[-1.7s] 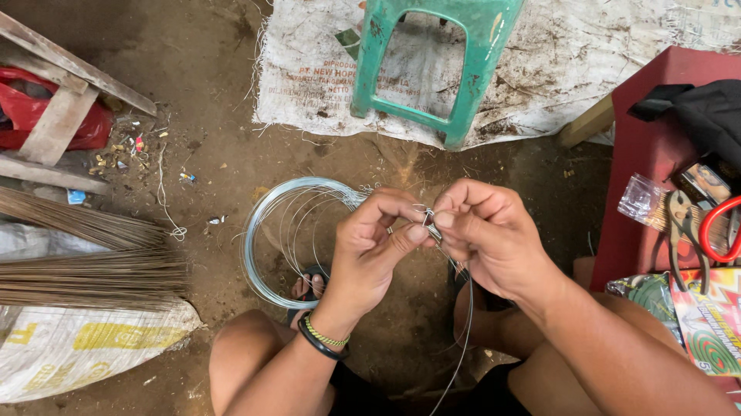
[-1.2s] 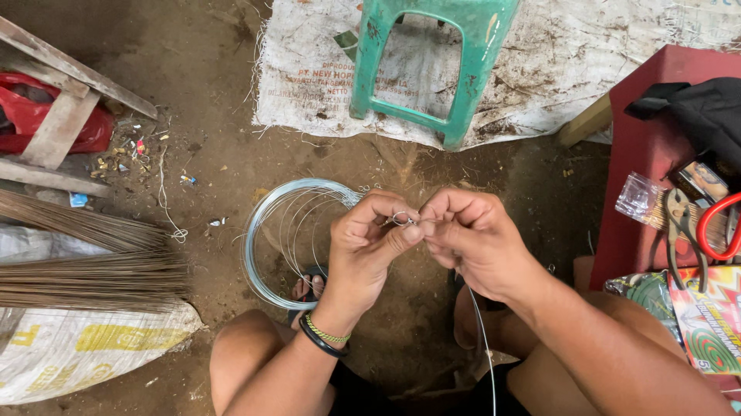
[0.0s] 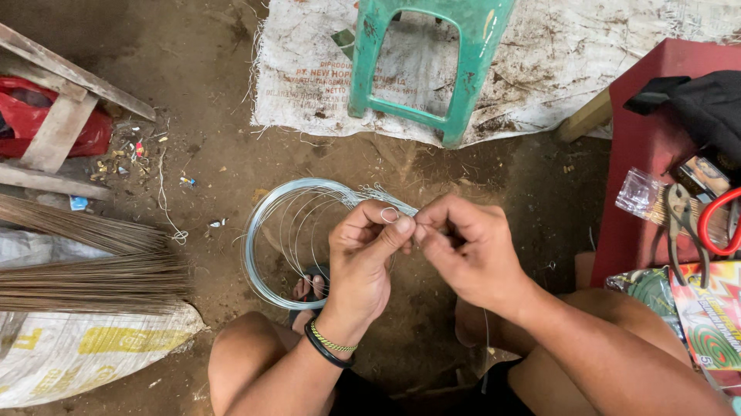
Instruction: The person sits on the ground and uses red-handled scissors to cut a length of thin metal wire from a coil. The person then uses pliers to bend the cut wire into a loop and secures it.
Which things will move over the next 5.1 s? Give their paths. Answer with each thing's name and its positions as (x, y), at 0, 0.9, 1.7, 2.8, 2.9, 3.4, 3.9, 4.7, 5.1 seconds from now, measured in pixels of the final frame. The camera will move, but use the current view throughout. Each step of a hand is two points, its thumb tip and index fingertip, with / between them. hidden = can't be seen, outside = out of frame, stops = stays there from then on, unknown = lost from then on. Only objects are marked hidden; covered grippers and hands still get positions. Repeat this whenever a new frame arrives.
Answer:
thin looped wire piece: (485, 317) (468, 300) (437, 232) (519, 161) (509, 166) (501, 160) (509, 182) (521, 226) (514, 239)
metal pliers: (683, 226) (683, 226) (683, 226) (681, 215) (682, 217) (579, 236) (454, 258) (431, 246) (434, 252)
left hand: (402, 224)/(396, 226) (411, 237)/(404, 226) (395, 231)/(398, 229) (396, 217)/(400, 216) (398, 219)/(400, 218) (391, 214)/(394, 215) (390, 228)/(393, 226) (409, 256)/(410, 257) (410, 260)/(408, 263)
right hand: (419, 231)/(422, 233) (428, 232)/(427, 235) (429, 220)/(421, 212) (666, 247)/(687, 253) (671, 244)/(690, 248) (702, 276)/(710, 275) (455, 279)/(460, 262) (429, 248)/(418, 219) (436, 253)/(422, 228)

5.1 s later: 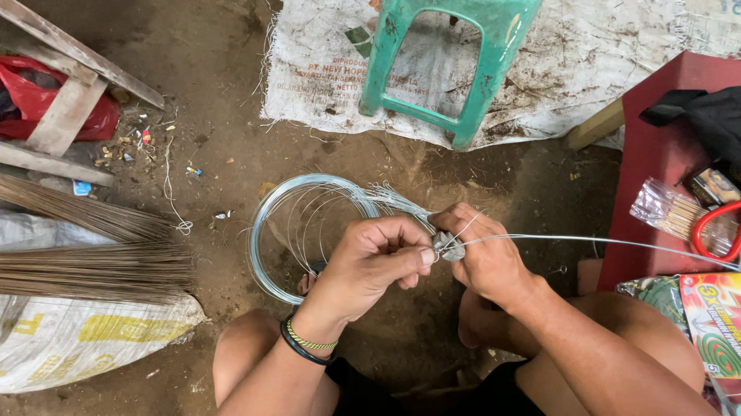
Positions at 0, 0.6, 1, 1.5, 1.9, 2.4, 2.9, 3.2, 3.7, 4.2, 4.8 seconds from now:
thin looped wire piece: (533, 237) (540, 190) (546, 187) (544, 175) (507, 171) (495, 180) (477, 184) (483, 183) (503, 186) (529, 208) (528, 203)
metal pliers: (450, 247) (456, 238) (454, 241) (452, 242) (448, 241) (444, 241) (439, 243) (437, 238) (436, 242) (441, 241) (437, 246)
left hand: (429, 254)/(427, 257) (436, 246)/(434, 244) (432, 242)/(432, 242) (430, 235)/(429, 238) (430, 233)/(422, 233) (429, 233)/(423, 232) (425, 238)/(418, 236) (422, 232)/(415, 232) (419, 230)/(418, 234) (425, 239)/(422, 240) (424, 240)/(422, 244)
right hand: (449, 249)/(439, 223) (447, 238)/(448, 220) (442, 250)/(442, 234) (437, 254)/(447, 240) (435, 254)/(445, 232) (434, 259)/(447, 238) (433, 259)/(445, 233) (423, 252)/(433, 236) (419, 250)/(427, 227) (425, 244)/(428, 220) (420, 252)/(424, 228)

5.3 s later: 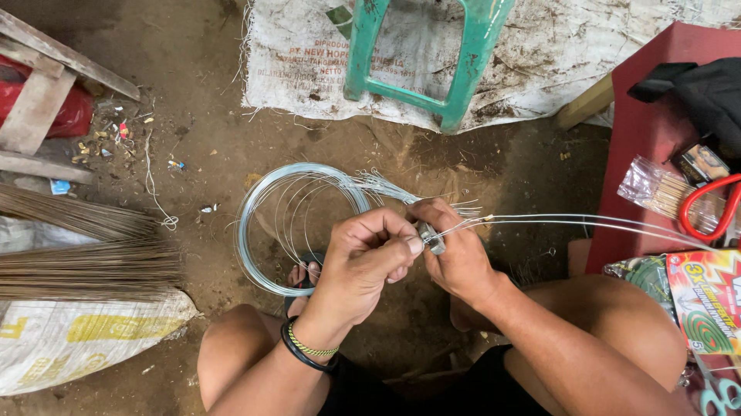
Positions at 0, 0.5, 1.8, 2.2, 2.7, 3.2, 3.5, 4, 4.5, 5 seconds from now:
thin looped wire piece: (533, 218) (522, 210) (411, 227) (407, 227) (387, 234) (359, 222) (382, 234) (372, 229) (377, 229) (395, 225)
metal pliers: (432, 239) (430, 237) (429, 260) (428, 259) (410, 262) (403, 260) (405, 261) (404, 257) (396, 254) (395, 249)
left hand: (414, 245)/(411, 247) (409, 240)/(406, 242) (407, 235)/(404, 232) (403, 251)/(405, 234) (381, 257)/(387, 241) (378, 255)/(380, 240) (377, 254)/(377, 238) (375, 257)/(380, 239) (370, 254)/(373, 235) (374, 233)/(369, 227)
right hand: (418, 234)/(418, 210) (418, 242)/(415, 210) (419, 280)/(417, 278) (418, 276)/(418, 290) (403, 280)/(421, 297) (393, 277)/(408, 296) (397, 279)/(394, 285) (394, 272)/(415, 293) (383, 271)/(400, 286) (382, 268)/(371, 254)

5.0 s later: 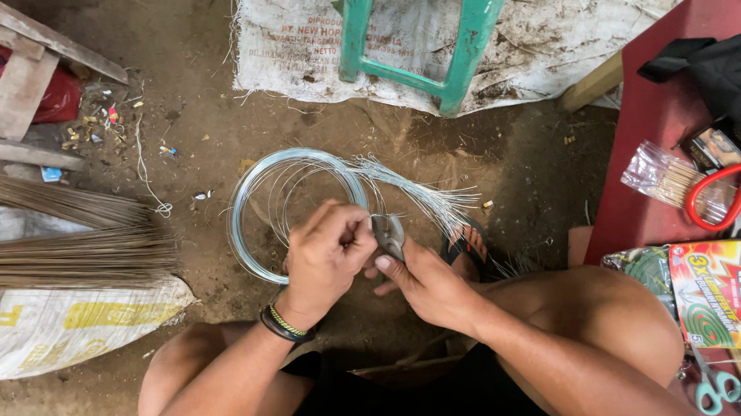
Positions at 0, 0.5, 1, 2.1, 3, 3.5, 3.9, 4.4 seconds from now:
thin looped wire piece: (391, 215) (474, 208) (484, 212) (491, 183) (511, 173) (453, 185) (401, 207) (394, 202)
metal pliers: (391, 240) (398, 233) (420, 232) (423, 240) (414, 224) (418, 224) (419, 232) (413, 226)
left hand: (369, 223)/(363, 218) (379, 214)/(378, 217) (404, 229)/(399, 224) (405, 243)/(393, 236) (389, 211)/(389, 213) (398, 214)/(391, 212) (406, 249)/(398, 217) (405, 231)/(397, 212)
right hand: (378, 259)/(367, 245) (379, 248)/(381, 227) (404, 243)/(403, 225) (411, 240)/(412, 224) (399, 237)/(407, 221) (404, 238)/(410, 217) (403, 249)/(402, 239) (403, 245)/(404, 217)

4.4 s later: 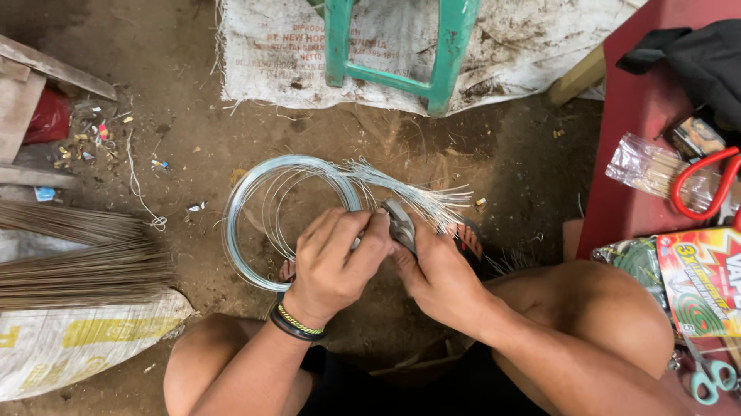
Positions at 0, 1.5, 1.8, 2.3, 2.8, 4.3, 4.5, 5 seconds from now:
thin looped wire piece: (382, 208) (430, 123) (423, 124) (433, 127) (439, 129) (418, 134) (424, 134) (427, 129)
left hand: (392, 236)/(383, 218) (378, 225)/(361, 207) (377, 224)/(362, 208) (380, 229)/(369, 200) (378, 229)/(367, 206) (367, 219)/(362, 207) (370, 222)/(360, 206) (375, 220)/(358, 208)

